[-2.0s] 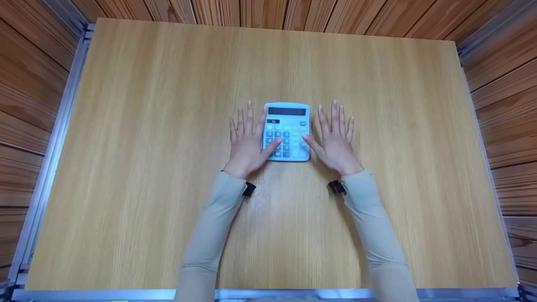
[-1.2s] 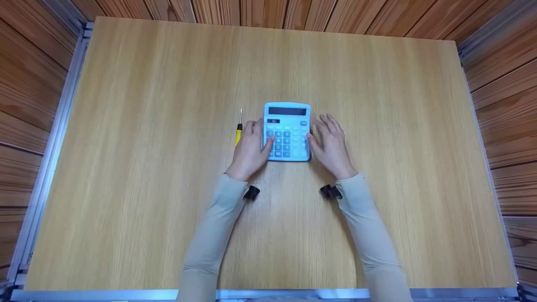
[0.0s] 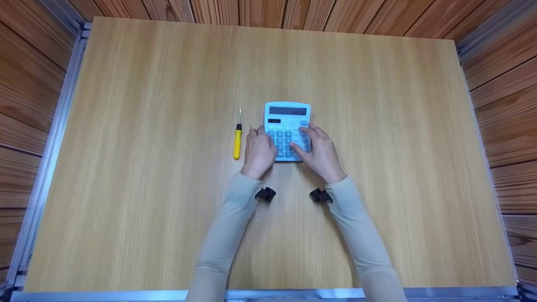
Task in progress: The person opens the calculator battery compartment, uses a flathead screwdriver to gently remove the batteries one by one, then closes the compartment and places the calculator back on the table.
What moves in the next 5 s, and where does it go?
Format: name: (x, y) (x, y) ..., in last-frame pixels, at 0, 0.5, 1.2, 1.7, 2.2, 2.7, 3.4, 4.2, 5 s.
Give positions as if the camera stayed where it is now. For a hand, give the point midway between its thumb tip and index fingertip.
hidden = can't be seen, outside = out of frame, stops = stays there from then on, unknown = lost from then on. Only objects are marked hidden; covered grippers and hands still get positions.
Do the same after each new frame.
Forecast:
left hand: (270, 131) (272, 131) (284, 129) (286, 129) (285, 125) (282, 121) (274, 121) (273, 128) (274, 132)
right hand: (300, 136) (295, 130) (293, 125) (298, 125) (306, 127) (311, 125) (315, 126) (312, 133) (312, 135)

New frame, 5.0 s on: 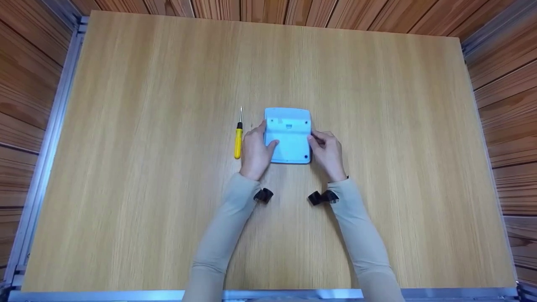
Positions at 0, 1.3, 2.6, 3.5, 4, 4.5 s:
light blue battery cover: (289, 122) (288, 122) (285, 120) (289, 117) (292, 118) (300, 120)
right hand: (314, 134) (309, 127) (291, 124) (292, 116) (294, 121) (302, 123)

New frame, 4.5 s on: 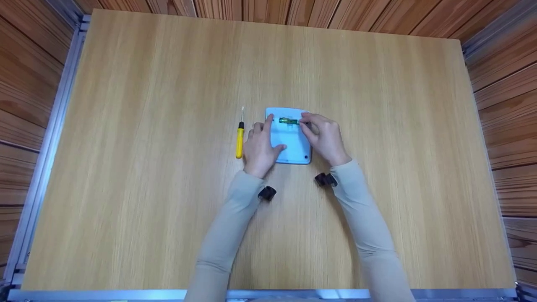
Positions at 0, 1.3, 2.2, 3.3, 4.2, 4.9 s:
light blue battery cover: (302, 121) (322, 121) (330, 123) hidden (332, 123) (332, 123)
right hand: (303, 123) (328, 126) (335, 128) (320, 127) (305, 136) (304, 139)

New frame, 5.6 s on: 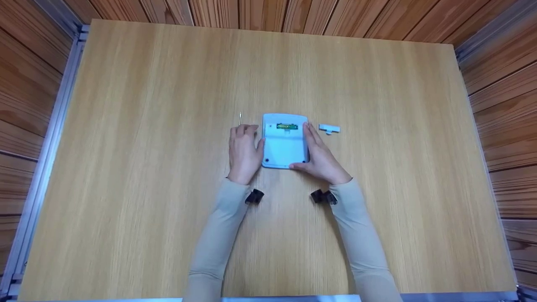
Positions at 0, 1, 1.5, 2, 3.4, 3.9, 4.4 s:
yellow-handled screwdriver: (240, 122) (241, 133) (241, 131) (248, 129) (270, 127) hidden hidden
left hand: (264, 134) (241, 138) (240, 136) (249, 133) (269, 130) (278, 128) (277, 124)

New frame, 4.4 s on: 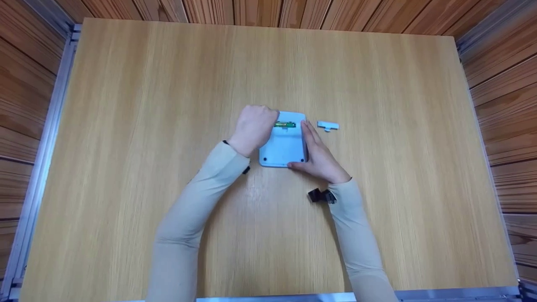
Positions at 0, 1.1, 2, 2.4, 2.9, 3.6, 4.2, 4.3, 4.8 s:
yellow-handled screwdriver: hidden (249, 130) (244, 126) (240, 124) (240, 124) (236, 127) (234, 128) stops
green battery: (284, 124) (284, 124) (294, 84) (334, 41) stops
left hand: (275, 122) (259, 130) (253, 125) (246, 124) (242, 126) (239, 131) (236, 135) (235, 136) (233, 138)

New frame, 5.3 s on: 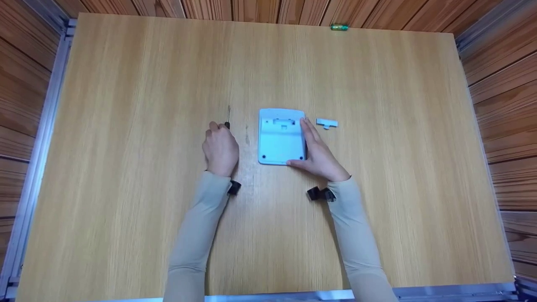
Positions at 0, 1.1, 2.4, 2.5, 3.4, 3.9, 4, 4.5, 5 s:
left hand: (229, 133) (266, 129) (276, 137) stops

